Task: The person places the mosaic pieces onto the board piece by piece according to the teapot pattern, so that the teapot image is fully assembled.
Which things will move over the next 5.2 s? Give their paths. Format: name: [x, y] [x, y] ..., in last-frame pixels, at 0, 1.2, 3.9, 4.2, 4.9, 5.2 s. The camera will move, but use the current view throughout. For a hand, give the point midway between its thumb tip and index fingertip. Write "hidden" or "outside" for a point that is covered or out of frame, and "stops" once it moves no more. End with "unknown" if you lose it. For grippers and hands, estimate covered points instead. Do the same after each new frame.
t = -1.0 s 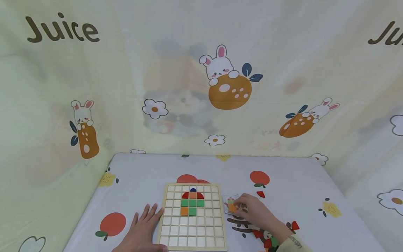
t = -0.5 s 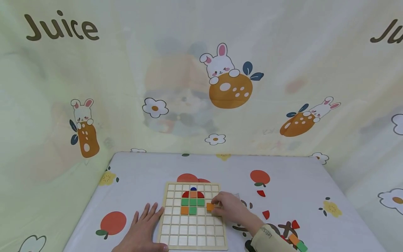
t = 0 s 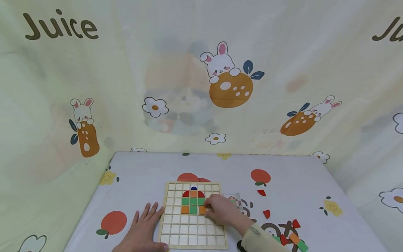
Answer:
green square mosaic tile: [303, 246] [303, 246] hidden hidden [305, 239] [292, 230]

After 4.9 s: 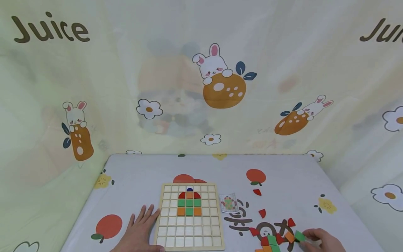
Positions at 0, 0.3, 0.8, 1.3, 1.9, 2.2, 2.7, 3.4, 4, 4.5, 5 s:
green square mosaic tile: [300, 237] [287, 228] [247, 220] [219, 219] [202, 220] [199, 220] stops
right hand: [303, 237] [291, 226] [252, 219] [226, 217] [209, 218] [206, 219] [205, 219] [205, 219] [212, 215] [237, 214] [273, 223]

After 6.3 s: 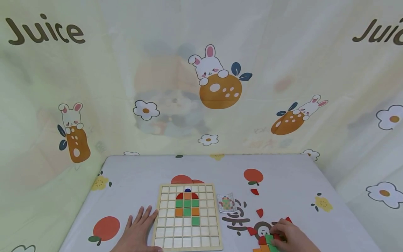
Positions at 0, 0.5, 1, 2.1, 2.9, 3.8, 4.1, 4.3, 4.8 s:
green square mosaic tile: [269, 239] [270, 236] [270, 234] [201, 217] [182, 221] stops
right hand: [272, 234] [272, 233] [274, 231] [209, 215] [190, 220] [187, 220] [186, 220] [187, 217] [209, 210]

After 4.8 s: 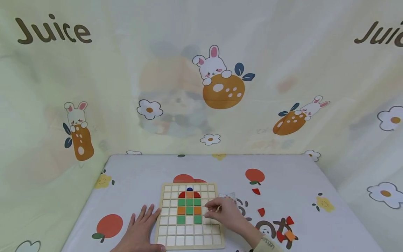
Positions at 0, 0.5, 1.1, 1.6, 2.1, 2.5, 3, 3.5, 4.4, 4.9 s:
green square mosaic tile: [275, 247] [275, 247] [275, 247] [276, 249] [276, 249] [277, 250] [266, 240] [230, 230] [194, 230] [190, 229]
right hand: [211, 209] [248, 212] [277, 238] [277, 246] [279, 247] [279, 246] [269, 236] [236, 228] [203, 228] [198, 227]

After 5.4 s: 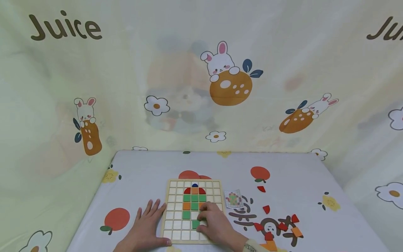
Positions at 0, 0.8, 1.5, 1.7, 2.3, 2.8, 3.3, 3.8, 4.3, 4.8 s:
orange square mosaic tile: [297, 232] [297, 232] [297, 232] [297, 232] [297, 232] [297, 232] [296, 232] [297, 233] [299, 234] [288, 229]
right hand: [204, 223] [203, 223] [219, 217] [229, 215] [264, 217] [293, 226] [299, 230] [300, 230] [303, 234] [290, 228]

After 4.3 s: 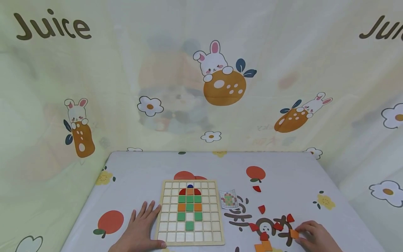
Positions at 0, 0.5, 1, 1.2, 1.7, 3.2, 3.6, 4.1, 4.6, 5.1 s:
orange square mosaic tile: [294, 234] [283, 229] [241, 223] [227, 224] [206, 225] [199, 226] stops
right hand: [298, 233] [285, 228] [246, 222] [233, 222] [212, 224] [205, 225] [214, 222] [252, 223] [272, 237] [271, 242]

